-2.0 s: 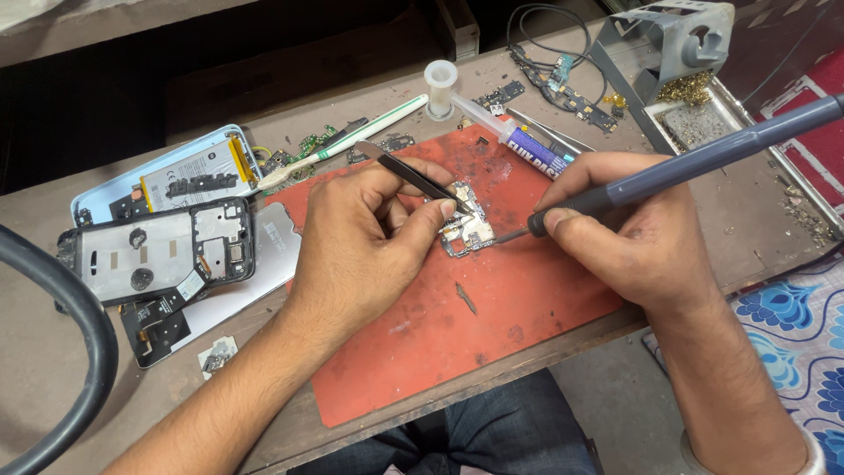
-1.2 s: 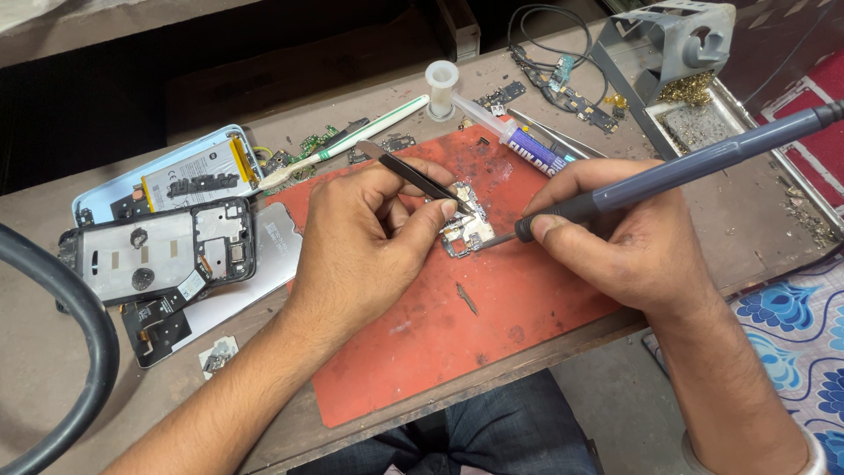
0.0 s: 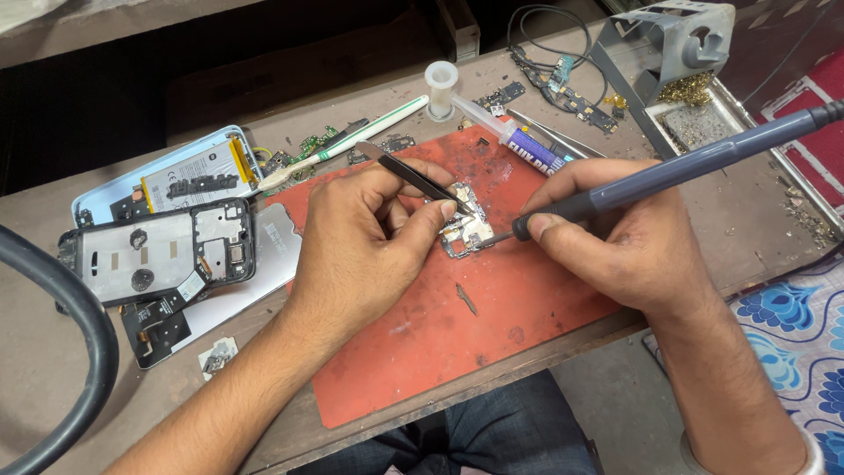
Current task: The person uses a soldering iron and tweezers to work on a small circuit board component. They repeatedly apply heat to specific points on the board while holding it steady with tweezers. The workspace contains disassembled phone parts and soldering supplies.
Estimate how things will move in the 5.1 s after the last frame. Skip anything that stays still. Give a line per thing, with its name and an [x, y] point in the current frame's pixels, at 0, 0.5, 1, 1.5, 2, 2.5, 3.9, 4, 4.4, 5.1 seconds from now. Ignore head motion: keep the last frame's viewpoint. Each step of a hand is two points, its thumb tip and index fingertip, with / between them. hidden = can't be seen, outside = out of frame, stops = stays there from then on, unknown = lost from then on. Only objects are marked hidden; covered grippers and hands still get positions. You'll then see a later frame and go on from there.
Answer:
blue-grey soldering iron: [659, 177] [664, 177] [671, 175] [673, 171] [676, 172] [680, 182] [663, 179] [662, 177] [663, 177] [670, 175]
right hand: [542, 225]/[536, 218] [547, 224]/[538, 216] [553, 220]/[544, 214] [558, 217]/[550, 214] [558, 218]/[551, 215] [559, 213]/[540, 198] [549, 220]/[542, 213] [547, 220]/[541, 211] [545, 222]/[538, 213] [552, 219]/[543, 212]

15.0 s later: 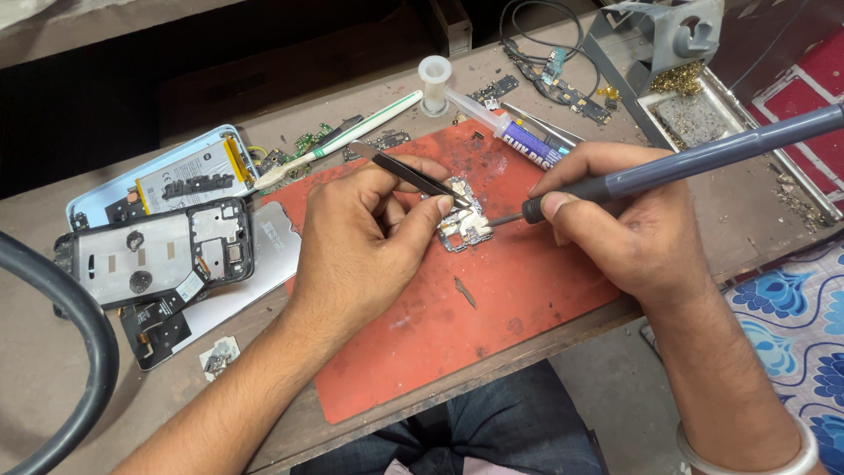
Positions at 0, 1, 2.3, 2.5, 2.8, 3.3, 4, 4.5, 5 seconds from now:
blue-grey soldering iron: [670, 169] [670, 167] [668, 168] [666, 172] [680, 163] [645, 177] stops
right hand: [553, 204]/[543, 204] [557, 196]/[544, 194] [539, 210]/[532, 188] [533, 211]/[528, 193] [544, 189]/[540, 182] [512, 230]/[509, 224] stops

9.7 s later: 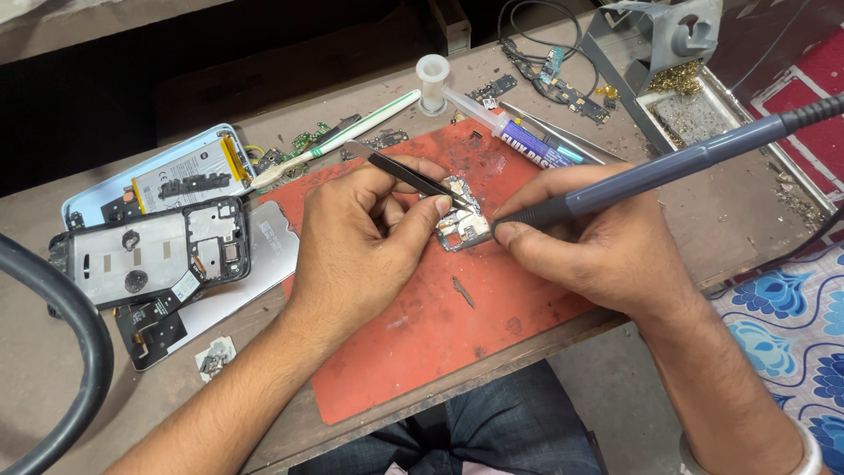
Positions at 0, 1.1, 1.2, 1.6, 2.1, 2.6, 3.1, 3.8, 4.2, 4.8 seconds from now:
blue-grey soldering iron: [640, 178] [643, 179] [641, 182] [644, 179] [645, 178] [656, 175] [681, 177] [720, 176] stops
black tweezers: [404, 173] [404, 175] [404, 174] [404, 175] [405, 175] [405, 175] [382, 154] [449, 180] [445, 175] [455, 156]
left hand: [437, 204]/[440, 182] [437, 204]/[441, 182] [436, 205]/[438, 183] [438, 204]/[441, 182] [437, 205]/[440, 183] [437, 205]/[438, 183] [428, 175]/[424, 135] [424, 196]/[469, 178] [433, 207]/[466, 173] [434, 207]/[450, 173]
right hand: [512, 238]/[506, 225] [512, 236]/[507, 223] [512, 237]/[508, 225] [513, 233]/[510, 223] [513, 235]/[510, 225] [518, 217]/[515, 204] [544, 191]/[533, 182] [592, 146]/[577, 148] [594, 145]/[578, 144] [600, 142]/[581, 144]

